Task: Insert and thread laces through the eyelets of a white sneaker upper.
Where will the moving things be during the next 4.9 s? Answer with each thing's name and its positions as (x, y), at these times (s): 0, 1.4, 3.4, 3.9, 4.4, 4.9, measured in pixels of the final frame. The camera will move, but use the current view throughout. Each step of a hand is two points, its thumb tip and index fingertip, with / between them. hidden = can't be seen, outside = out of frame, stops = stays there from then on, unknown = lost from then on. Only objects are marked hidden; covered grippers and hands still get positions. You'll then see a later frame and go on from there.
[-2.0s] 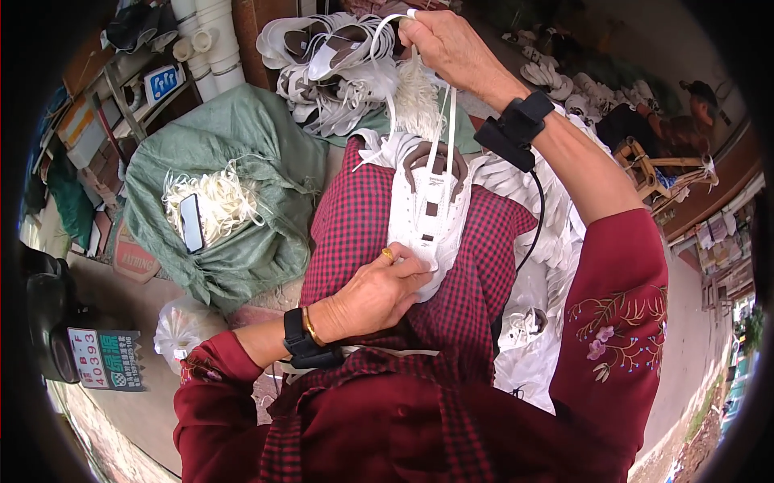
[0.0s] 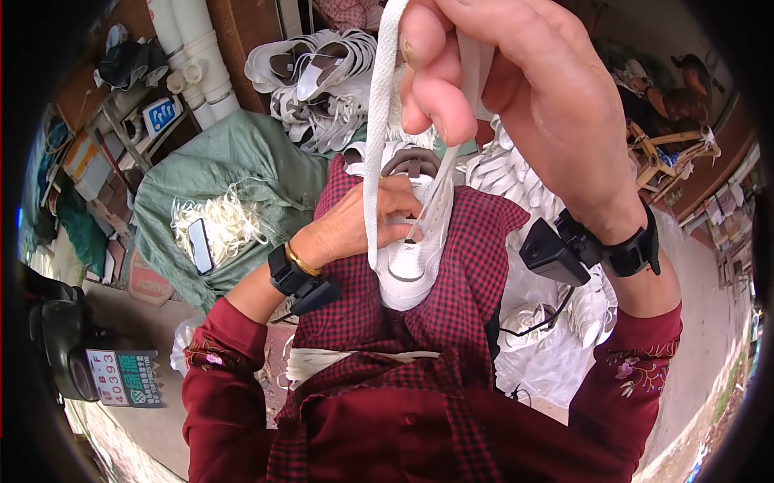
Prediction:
flat white shoelace: hidden (405, 227) (407, 246) (412, 238) stops
left hand: (414, 235)/(414, 218) (253, 191)/(269, 186) unknown

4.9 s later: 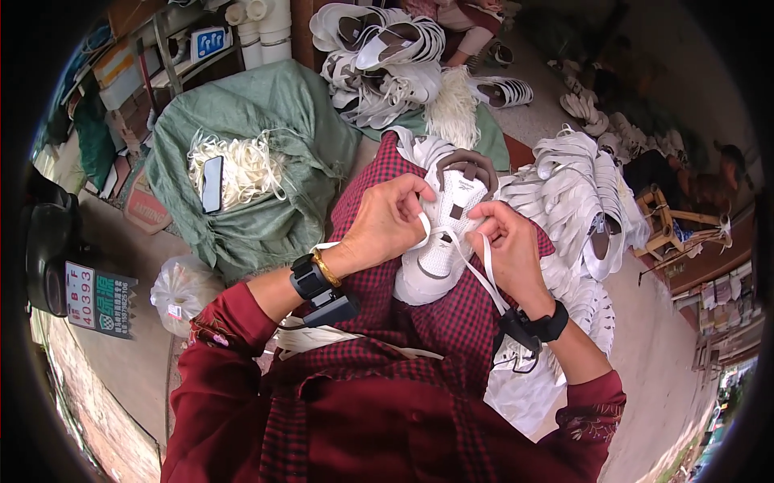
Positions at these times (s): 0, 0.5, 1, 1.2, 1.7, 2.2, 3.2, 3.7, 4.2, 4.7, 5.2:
flat white shoelace: (446, 233) (438, 239) (443, 239) (440, 242) (440, 248) (456, 236) (453, 225) stops
left hand: (422, 219)/(430, 201) (422, 213)/(435, 208) (439, 215)/(427, 203) (427, 218)/(430, 198) (428, 222)/(427, 214) (452, 194)/(456, 200) (433, 175)/(435, 187) (207, 104)/(209, 111) (414, 222)/(412, 199) (425, 229)/(425, 218) (422, 212)/(418, 202)
right hand: (472, 235)/(474, 220) (478, 235)/(474, 227) (466, 221)/(472, 228) (467, 235)/(472, 230) (456, 224)/(459, 227) (473, 199)/(460, 205) (476, 218)/(477, 214) (657, 242)/(654, 243) (517, 237)/(516, 219) (464, 240)/(471, 237) (484, 231)/(487, 219)

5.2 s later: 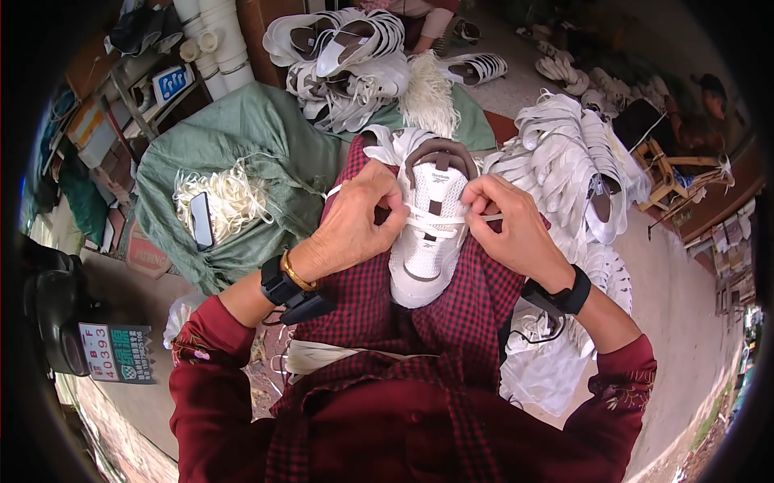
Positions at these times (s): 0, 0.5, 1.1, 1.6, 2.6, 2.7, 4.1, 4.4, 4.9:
left hand: (400, 213)/(393, 204) (393, 208)/(388, 195) (372, 203)/(368, 187) (406, 230)/(414, 211) (410, 236)/(418, 223) (410, 236)/(418, 224) (413, 229)/(418, 206) (407, 217)/(405, 202) (389, 210)/(380, 205)
right hand: (469, 221)/(469, 208) (473, 224)/(480, 219) (509, 214)/(511, 200) (467, 231)/(460, 213) (465, 235)/(453, 222) (462, 240)/(452, 228) (443, 238)/(445, 233) (449, 222)/(456, 221) (476, 222)/(475, 216)

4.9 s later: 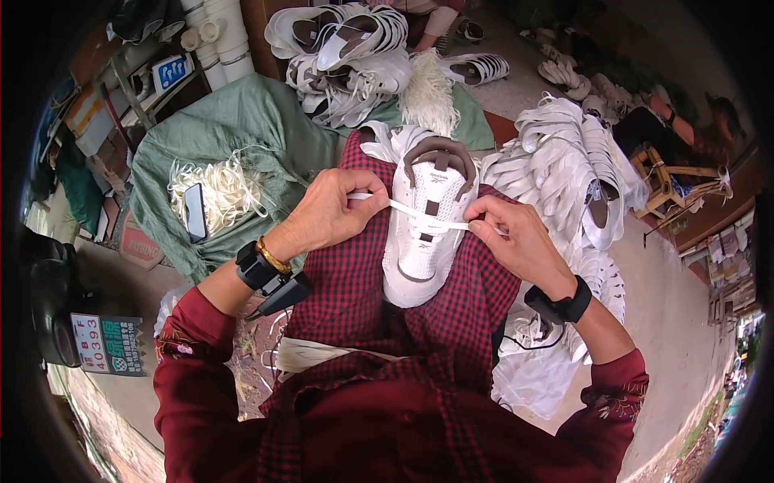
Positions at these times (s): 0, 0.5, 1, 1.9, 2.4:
left hand: (385, 208)/(376, 203) (338, 197)/(342, 186) (159, 145)/(160, 141) (357, 174)/(361, 158) (392, 208)/(396, 202)
right hand: (473, 223)/(472, 217) (507, 225)/(512, 222) (662, 237)/(661, 235) (499, 204)/(499, 205) (466, 225)/(471, 223)

